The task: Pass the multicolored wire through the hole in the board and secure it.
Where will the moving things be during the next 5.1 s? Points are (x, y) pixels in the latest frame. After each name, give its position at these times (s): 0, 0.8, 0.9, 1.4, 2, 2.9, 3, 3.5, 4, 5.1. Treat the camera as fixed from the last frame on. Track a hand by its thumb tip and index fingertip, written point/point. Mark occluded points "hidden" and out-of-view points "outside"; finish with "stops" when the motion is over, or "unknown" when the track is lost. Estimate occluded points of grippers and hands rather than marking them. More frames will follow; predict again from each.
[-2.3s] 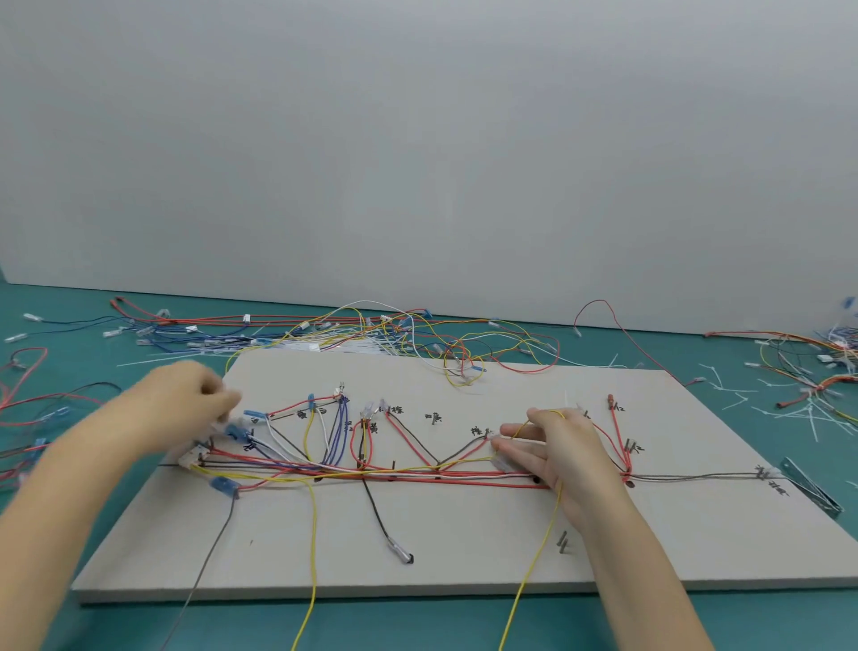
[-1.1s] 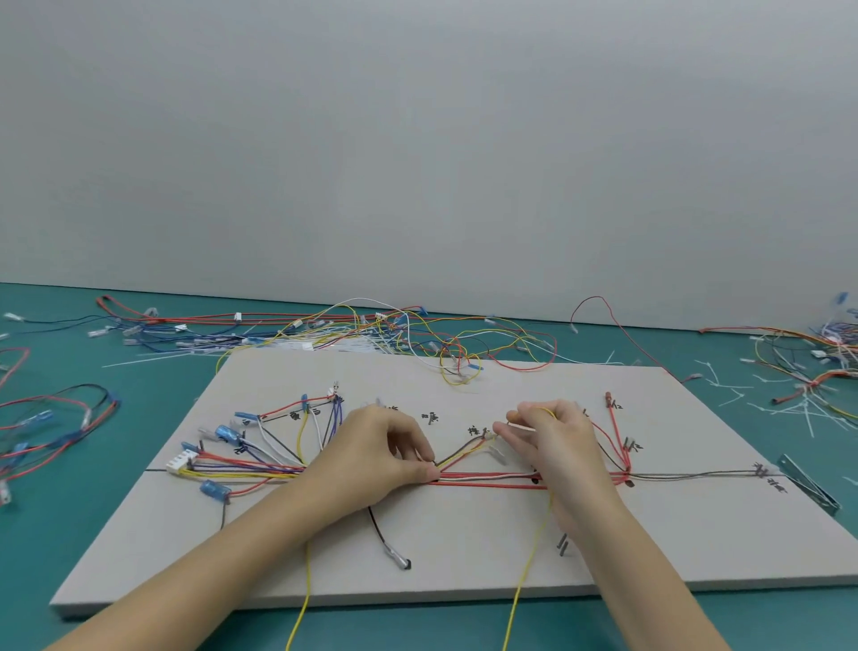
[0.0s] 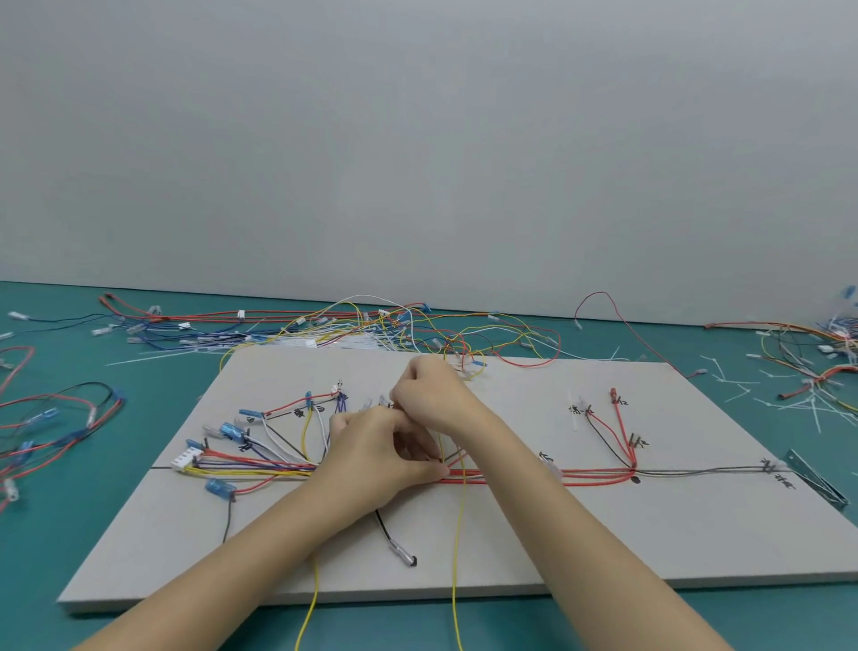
long yellow wire: (441, 443) (403, 421) (407, 432) (440, 432) (479, 479) (477, 475) (477, 475) (454, 479) (407, 447) (383, 442)
white wiring harness board: (450, 459) (450, 459) (450, 459) (450, 459) (450, 459) (450, 459) (453, 459) (431, 464) (383, 436) (360, 431)
left hand: (457, 471)/(442, 465) (367, 410)/(398, 395) (381, 420)/(413, 403) (441, 452)/(449, 454) (450, 459)/(452, 462) (448, 455)/(449, 461) (450, 455)/(449, 461) (421, 456)/(420, 462) (372, 430)/(374, 437) (343, 425)/(342, 433)
right hand: (408, 394)/(404, 406) (401, 418)/(405, 435) (408, 428)/(415, 446) (427, 473)/(421, 493) (567, 488)/(575, 498) (628, 463)/(627, 467) (629, 462)/(628, 467) (617, 461)/(619, 474) (557, 428)/(559, 442) (627, 430)/(647, 442)

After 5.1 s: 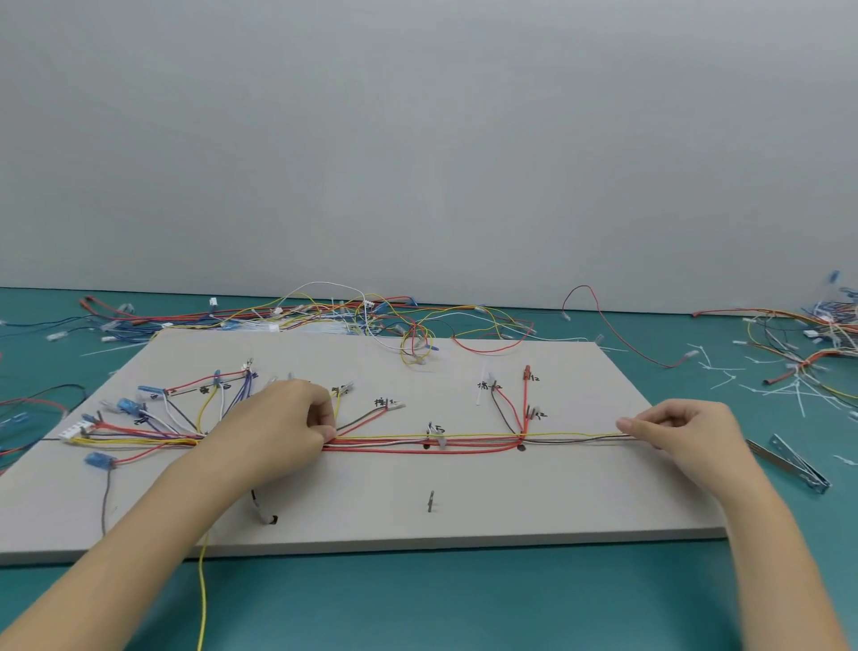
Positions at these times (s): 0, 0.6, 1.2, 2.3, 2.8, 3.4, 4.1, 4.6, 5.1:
long yellow wire: (367, 439) (366, 438) (366, 437) (364, 442) (362, 441) (363, 441) (420, 452) (488, 462) (489, 461)
white wiring harness board: (343, 428) (343, 427) (343, 427) (343, 427) (343, 427) (344, 428) (402, 438) (468, 449) (468, 449)
left hand: (327, 423)/(325, 431) (330, 426)/(326, 433) (330, 426)/(327, 434) (331, 431)/(329, 436) (328, 434)/(324, 439) (326, 423)/(322, 432) (392, 431)/(389, 436) (461, 441)/(457, 445) (466, 443)/(455, 449)
right hand: (612, 420)/(631, 431) (646, 410)/(651, 426) (649, 406)/(657, 416) (541, 408)/(543, 421) (509, 420)/(519, 431) (512, 424)/(526, 441) (579, 444)/(591, 455) (634, 442)/(652, 455) (632, 444)/(666, 450)

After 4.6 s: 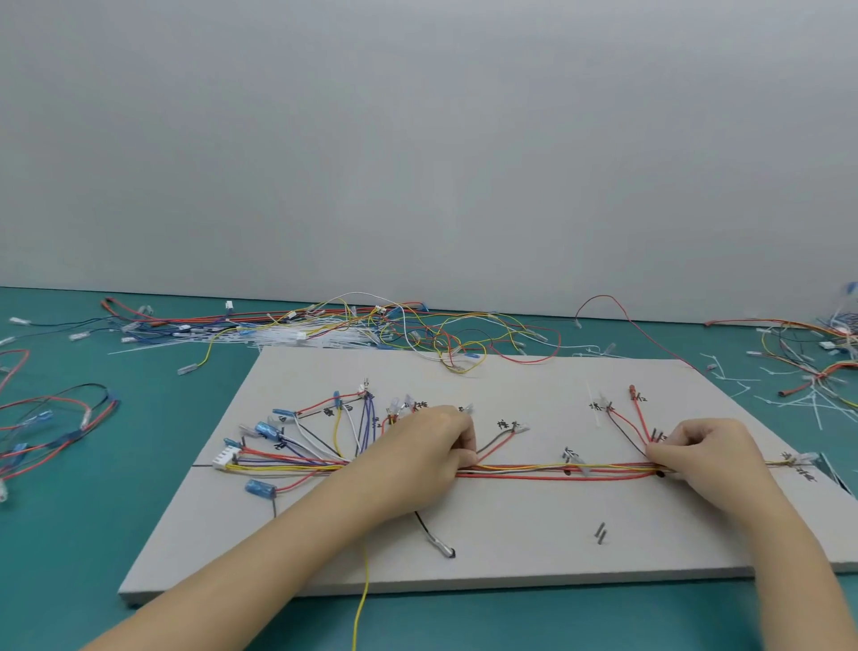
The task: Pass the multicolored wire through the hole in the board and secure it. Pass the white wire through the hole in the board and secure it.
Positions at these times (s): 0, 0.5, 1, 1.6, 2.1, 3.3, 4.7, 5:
white cable tie: hidden hidden hidden (326, 329) (335, 327) (410, 373) (418, 391) (383, 426)
left hand: (474, 447)/(470, 450) (478, 448)/(468, 454) (330, 342)/(317, 349) (306, 331)/(318, 331) (323, 327)/(325, 323) (425, 361)/(417, 357) (352, 480)/(362, 445) (370, 450)/(360, 427)
right hand: (648, 451)/(665, 464) (645, 453)/(680, 460) (646, 435)/(653, 452) (647, 432)/(653, 449) (646, 432)/(651, 449) (411, 382)/(406, 383) (443, 377)/(425, 381) (398, 394)/(394, 382)

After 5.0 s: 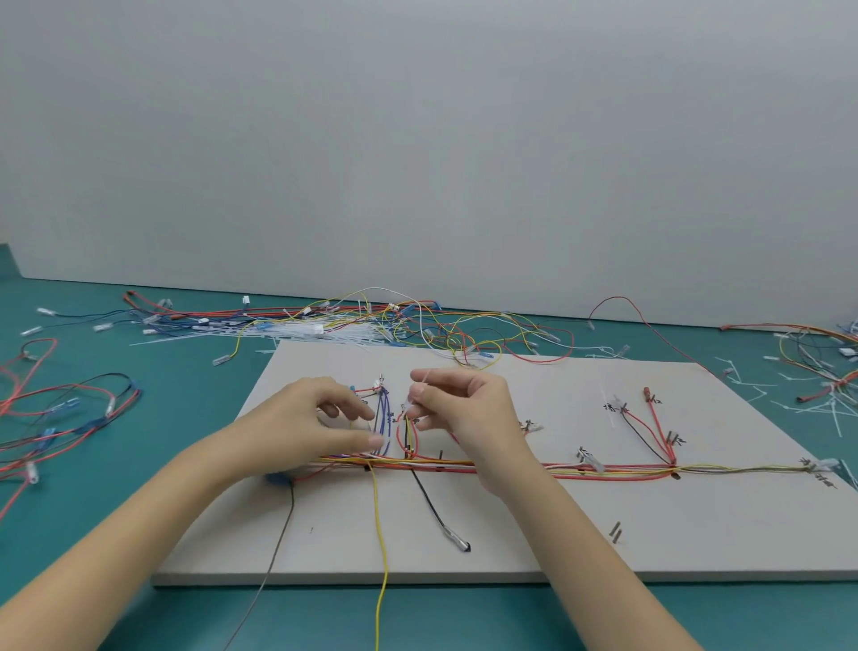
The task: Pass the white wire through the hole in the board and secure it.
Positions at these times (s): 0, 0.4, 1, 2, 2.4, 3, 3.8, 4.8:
white cable tie: (398, 420) (391, 414) (398, 406) (370, 425) (356, 432) (356, 435) (357, 441) (365, 437)
left hand: (386, 444)/(376, 421) (390, 423)/(386, 439) (355, 471)/(364, 433) (341, 461)/(355, 446) (338, 459)/(354, 453) (338, 458)/(349, 465) (354, 517)/(366, 478) (361, 432)/(346, 414)
right hand: (414, 390)/(410, 378) (407, 375)/(396, 385) (422, 373)/(419, 370) (381, 404)/(373, 394) (366, 430)/(355, 412) (366, 419)/(353, 420) (373, 420)/(358, 422) (372, 419)/(365, 408)

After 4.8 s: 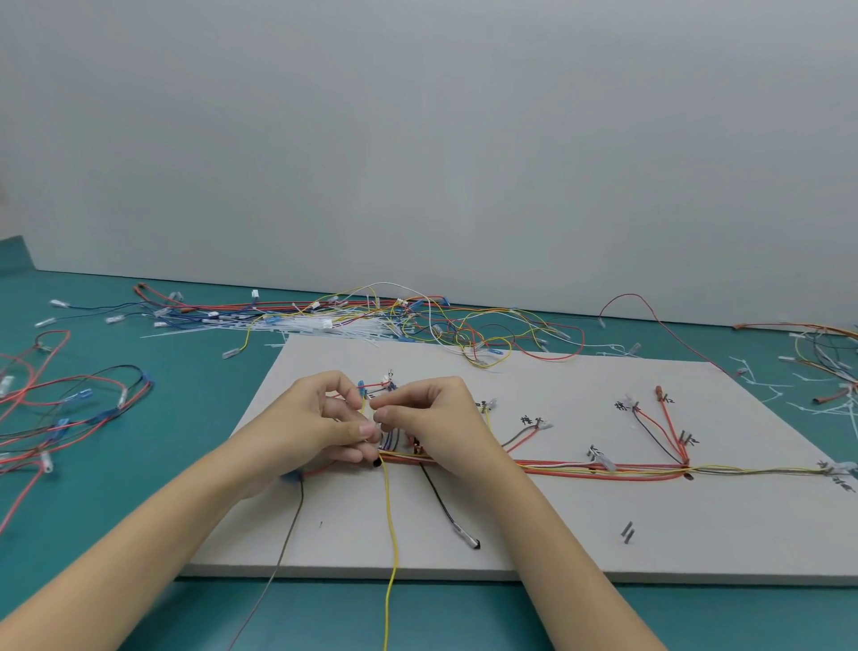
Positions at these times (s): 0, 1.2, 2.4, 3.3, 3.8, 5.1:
left hand: (371, 427)/(355, 409) (371, 433)/(344, 415) (371, 437)/(339, 414) (371, 437)/(334, 411) (371, 435)/(334, 411) (379, 424)/(375, 428)

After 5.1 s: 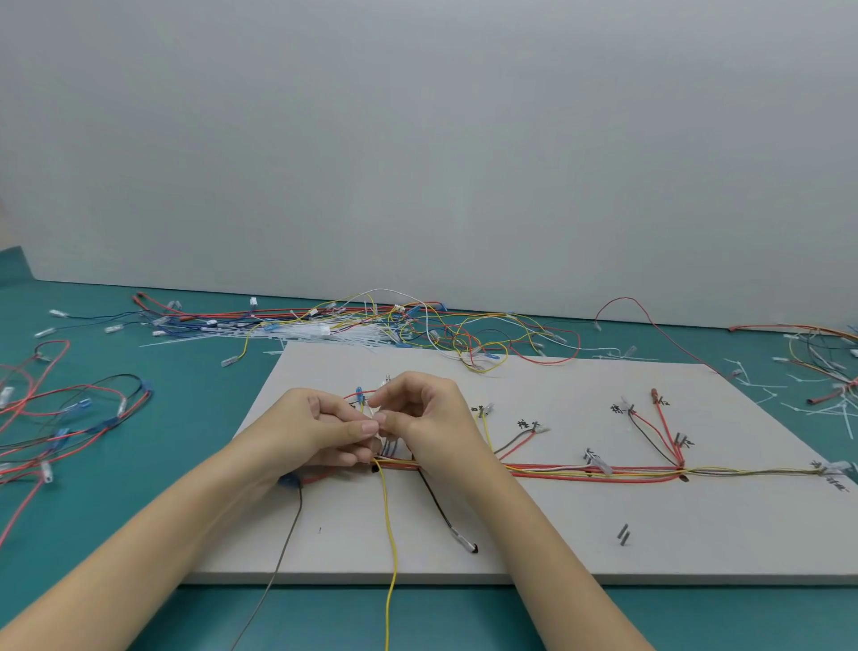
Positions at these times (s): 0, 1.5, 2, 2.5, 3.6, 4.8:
white cable tie: (374, 424) (366, 439) (367, 454) stops
left hand: (377, 429)/(373, 434) (359, 456)/(364, 463) (348, 448)/(345, 444) (336, 416)/(333, 428) (264, 356)/(277, 343) (273, 357)/(278, 368)
right hand: (376, 417)/(367, 405) (358, 416)/(375, 425) (380, 375)/(390, 409) (459, 394)/(450, 402) (469, 400)/(460, 412) (584, 385)/(589, 381)

